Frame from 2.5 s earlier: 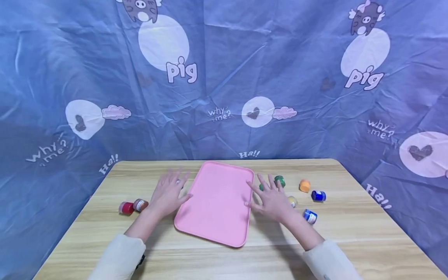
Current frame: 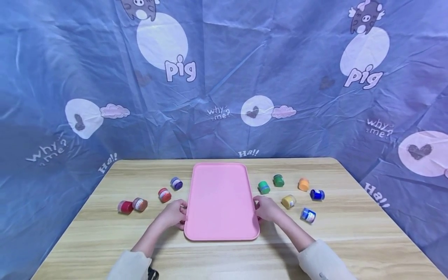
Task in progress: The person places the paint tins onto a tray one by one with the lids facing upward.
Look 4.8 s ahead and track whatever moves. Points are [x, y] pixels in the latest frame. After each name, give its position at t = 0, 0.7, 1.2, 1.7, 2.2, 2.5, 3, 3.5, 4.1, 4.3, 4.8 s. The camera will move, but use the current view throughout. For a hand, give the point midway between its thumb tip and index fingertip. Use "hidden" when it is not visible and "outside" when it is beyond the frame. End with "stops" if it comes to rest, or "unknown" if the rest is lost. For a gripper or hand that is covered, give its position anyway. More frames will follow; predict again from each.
bright blue paint tin: [309, 215] [309, 215] [308, 214] [307, 213] [303, 212] [299, 210] [288, 210] [277, 211] [264, 212] [260, 212] [252, 217]
right hand: [261, 209] [298, 200] unknown

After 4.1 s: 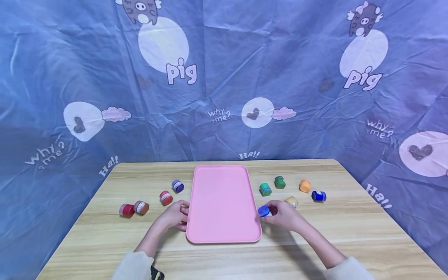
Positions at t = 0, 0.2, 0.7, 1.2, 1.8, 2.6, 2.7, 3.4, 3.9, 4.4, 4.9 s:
bright blue paint tin: [265, 212] [261, 213] [252, 218] [250, 224] [250, 227] stops
right hand: [268, 217] [265, 218] [257, 222] [252, 230] [253, 233] [273, 212] [279, 207] [294, 201] [294, 202] stops

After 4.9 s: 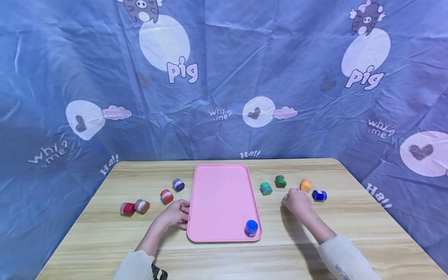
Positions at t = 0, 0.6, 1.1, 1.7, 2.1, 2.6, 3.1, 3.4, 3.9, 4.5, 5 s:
mustard yellow paint tin: hidden [279, 197] [273, 199] [264, 200] [261, 201] [254, 204] [251, 207] [252, 210] stops
right hand: [296, 204] [290, 201] [279, 203] [270, 204] [264, 205] [257, 206] [254, 211] [254, 214] [255, 216] [260, 208] [274, 192]

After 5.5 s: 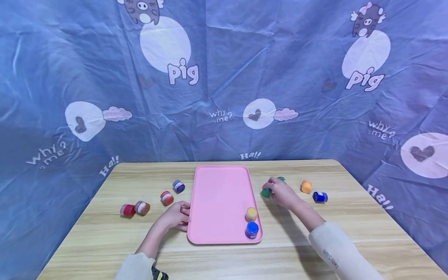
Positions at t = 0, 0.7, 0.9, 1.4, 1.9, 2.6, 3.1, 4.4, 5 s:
light green paint tin: [267, 191] [268, 191] [267, 191] [266, 191] [264, 190] [256, 190] [249, 193] [249, 199] [249, 200]
right hand: [273, 192] [274, 194] [272, 194] [271, 194] [269, 192] [259, 193] [254, 196] [257, 199] [281, 176]

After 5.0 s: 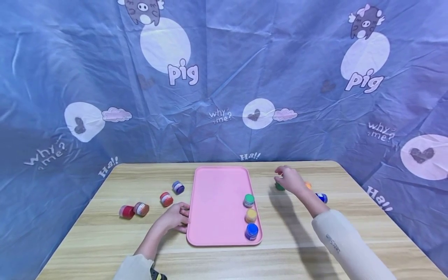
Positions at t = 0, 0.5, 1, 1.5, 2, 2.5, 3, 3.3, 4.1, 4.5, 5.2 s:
dark green paint tin: [280, 185] [280, 185] [278, 182] [277, 182] [278, 182] [272, 180] [259, 181] [254, 180] [247, 186] stops
right hand: [281, 177] [288, 185] [286, 185] [285, 185] [285, 187] [279, 186] [264, 183] [259, 183] [252, 189] stops

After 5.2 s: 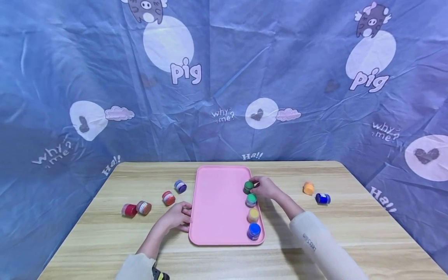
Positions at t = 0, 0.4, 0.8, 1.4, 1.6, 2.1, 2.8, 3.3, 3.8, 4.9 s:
light orange paint tin: [309, 188] [309, 188] [309, 188] [308, 188] [308, 189] [303, 189] [298, 182] [283, 174] [267, 171] [247, 173]
right hand: [255, 188] [274, 178] [306, 175] [316, 187] [317, 188] [313, 189] [309, 187] [294, 178] [273, 175] [253, 174]

